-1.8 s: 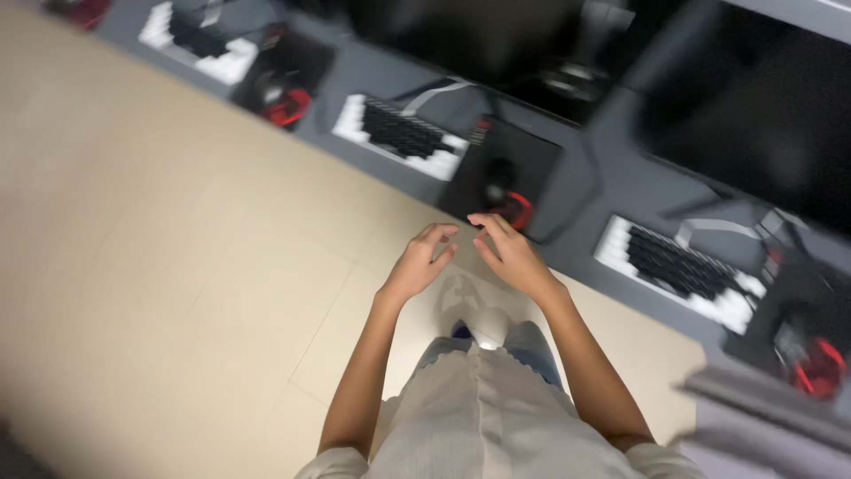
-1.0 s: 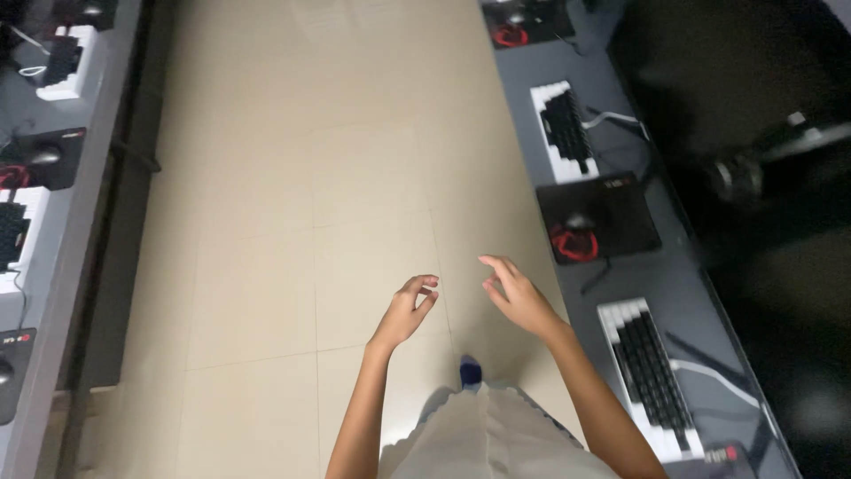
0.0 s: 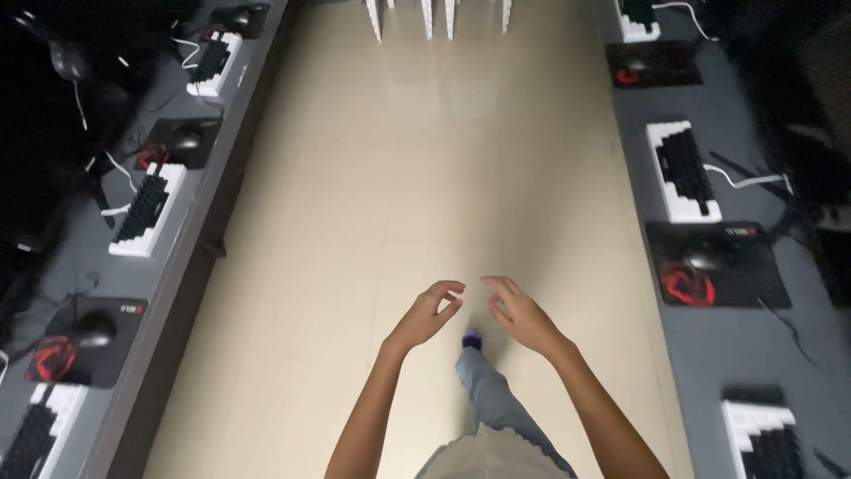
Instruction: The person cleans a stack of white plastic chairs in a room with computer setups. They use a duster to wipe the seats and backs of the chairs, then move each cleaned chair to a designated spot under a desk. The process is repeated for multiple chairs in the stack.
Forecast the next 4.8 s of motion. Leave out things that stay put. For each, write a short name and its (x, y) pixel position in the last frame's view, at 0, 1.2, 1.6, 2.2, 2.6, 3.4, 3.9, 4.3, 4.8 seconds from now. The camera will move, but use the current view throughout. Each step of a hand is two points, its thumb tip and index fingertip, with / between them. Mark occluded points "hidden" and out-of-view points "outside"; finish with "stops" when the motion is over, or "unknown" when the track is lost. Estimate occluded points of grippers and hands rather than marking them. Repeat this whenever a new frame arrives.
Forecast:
orange fluffy duster: hidden hidden (393, 58) (393, 58) (393, 58) (393, 57) (381, 97) (357, 86) (353, 89)
left hand: (461, 301)/(463, 288) (374, 340)/(378, 326) (366, 339)/(371, 329) (362, 181)/(366, 179) (371, 111)/(374, 111) (390, 78)/(393, 88) (365, 64)/(361, 62) (346, 64)/(335, 58) (335, 75)/(320, 73)
right hand: (490, 306)/(483, 280) (393, 351)/(392, 331) (390, 349)/(388, 331) (381, 182)/(379, 172) (385, 118)/(384, 110) (386, 78)/(392, 65) (415, 76)/(416, 80) (389, 64)/(386, 68) (387, 59)/(375, 59)

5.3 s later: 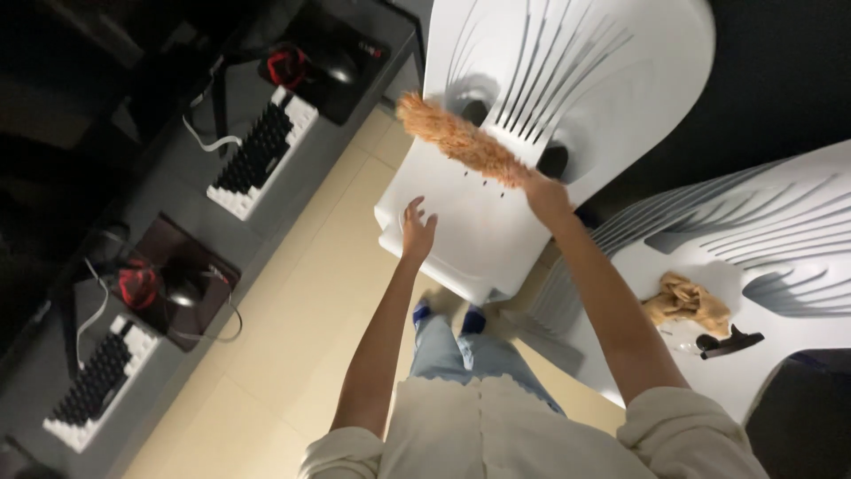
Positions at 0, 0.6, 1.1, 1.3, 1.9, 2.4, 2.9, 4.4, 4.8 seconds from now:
orange fluffy duster: (465, 142) (625, 57) (553, 57) (605, 57) (584, 137) (584, 199) (461, 221) (363, 240) (351, 261)
left hand: (435, 216)/(421, 197) (467, 63)/(454, 19) (525, 55)/outside (522, 43)/outside (524, 125)/(519, 84) (539, 188)/(536, 156) (417, 251)/(410, 233) (329, 266)/(329, 260) (326, 270)/(330, 270)
right hand: (529, 186)/(512, 171) (579, 146)/(581, 137) (557, 166)/(560, 150) (576, 161)/(578, 144) (641, 218)/(633, 195) (618, 282)/(627, 254) (483, 287)/(487, 287) (381, 242)/(370, 235) (351, 293)/(358, 284)

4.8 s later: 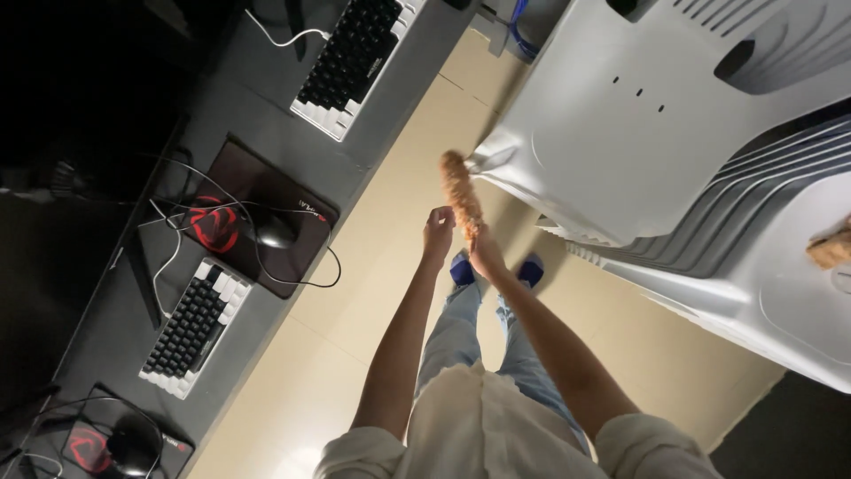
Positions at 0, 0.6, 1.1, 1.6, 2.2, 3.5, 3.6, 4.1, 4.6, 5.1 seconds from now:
orange fluffy duster: (461, 197) (475, 194) (607, 250) (643, 298) (595, 319) (832, 306) stops
white plastic chair: (654, 80) (654, 80) (654, 80) (654, 80) (654, 80) (654, 80) (654, 80) (646, 94) (646, 89) (673, 80)
left hand: (452, 210)/(452, 210) (480, 228)/(479, 224) (578, 295)/(577, 284) (614, 338)/(615, 328) (623, 356)/(621, 344) (678, 200)/(678, 186) (643, 162)/(645, 140) (566, 112)/(533, 94) (569, 109)/(523, 108) (574, 111)/(525, 109)
right hand: (471, 235)/(477, 225) (515, 239)/(517, 226) (700, 343)/(696, 328) (644, 397)/(645, 385) (622, 399)/(624, 387) (721, 231)/(769, 218) (718, 207)/(765, 201) (717, 185)/(712, 204) (708, 185)/(694, 203) (802, 198)/(752, 218)

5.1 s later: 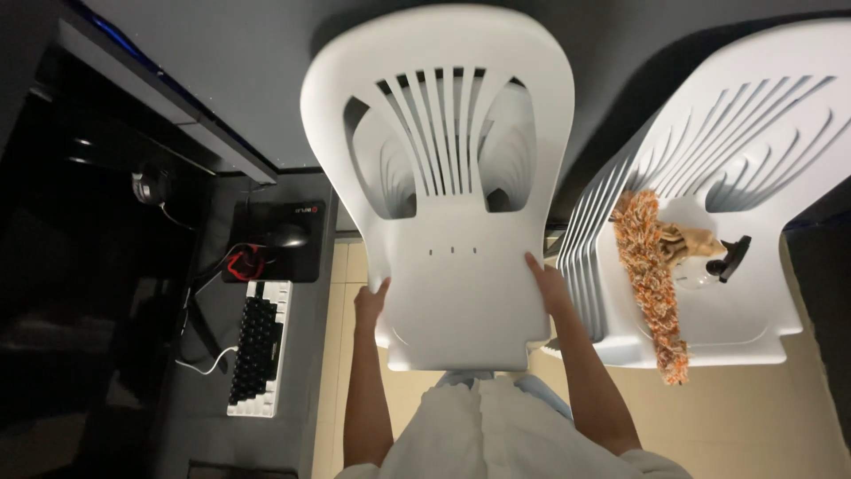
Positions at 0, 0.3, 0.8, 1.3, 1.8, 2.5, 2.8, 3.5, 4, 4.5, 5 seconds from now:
white plastic chair: (452, 221) (458, 216) (477, 262) (509, 446) outside outside outside outside outside outside outside
left hand: (391, 280)/(371, 292) (390, 284)/(373, 296) (409, 366)/(379, 357) outside outside outside outside outside outside outside outside
right hand: (527, 255)/(532, 272) (539, 272)/(542, 272) (586, 338)/(580, 323) (598, 437)/(600, 406) outside outside outside outside outside outside outside

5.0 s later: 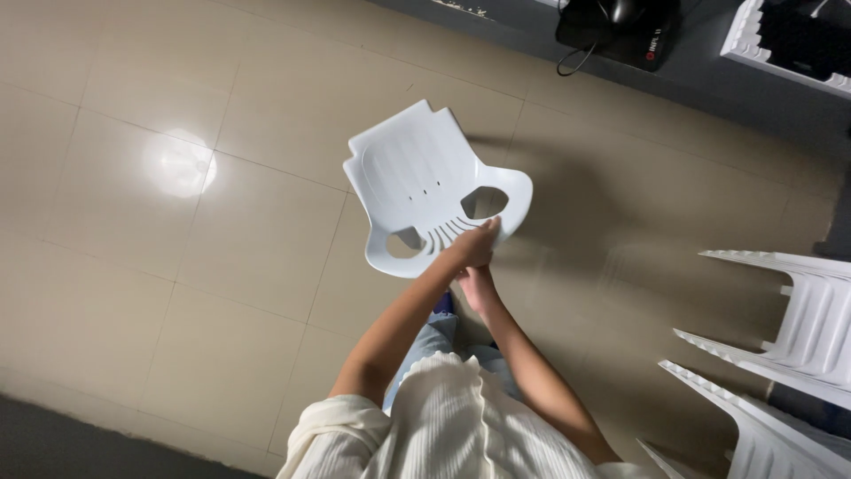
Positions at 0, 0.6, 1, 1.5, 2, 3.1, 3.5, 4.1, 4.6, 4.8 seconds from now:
white plastic chair: (428, 200) (383, 193) (366, 189) (248, 123) (88, 66) hidden hidden hidden hidden hidden
left hand: (488, 254)/(496, 215) (366, 247)/(321, 242) (344, 243)/(336, 236) (224, 174)/(233, 172) (72, 142)/(84, 144) unknown
right hand: (469, 249)/(469, 239) (450, 212)/(445, 211) (439, 213)/(435, 210) (314, 108)/(313, 108) (188, 62)/(191, 67) unknown

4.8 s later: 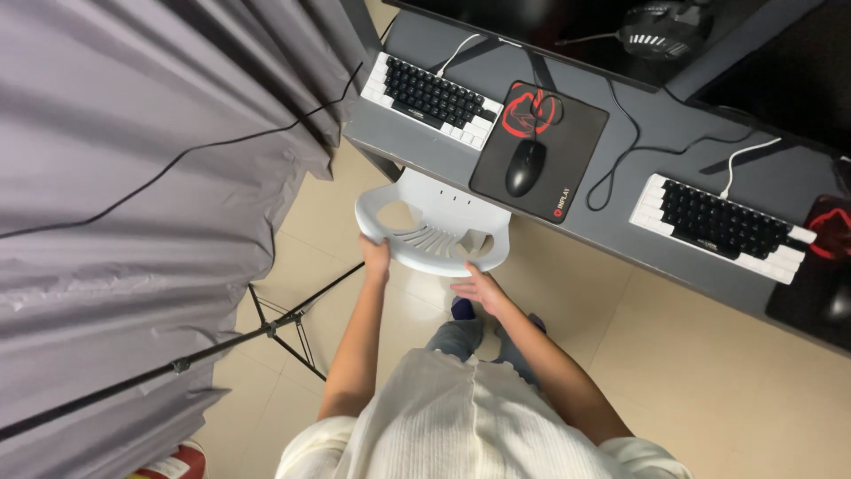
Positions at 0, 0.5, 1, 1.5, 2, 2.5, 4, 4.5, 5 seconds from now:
white plastic chair: (441, 220) (481, 236) (481, 236) hidden hidden hidden hidden hidden hidden
left hand: (386, 237)/(366, 229) (536, 283)/(537, 263) (728, 315)/(743, 313) (699, 286)/(710, 288) (683, 291)/(688, 297) (688, 304)/(693, 312) (720, 350)/(718, 354) (833, 436)/(826, 439) outside
right hand: (467, 262)/(456, 269) (577, 302)/(560, 300) (765, 353)/(752, 339) (725, 312)/(722, 302) (690, 327)/(691, 320) (681, 337)/(684, 332) (715, 379)/(716, 373) (825, 458)/(824, 451) outside

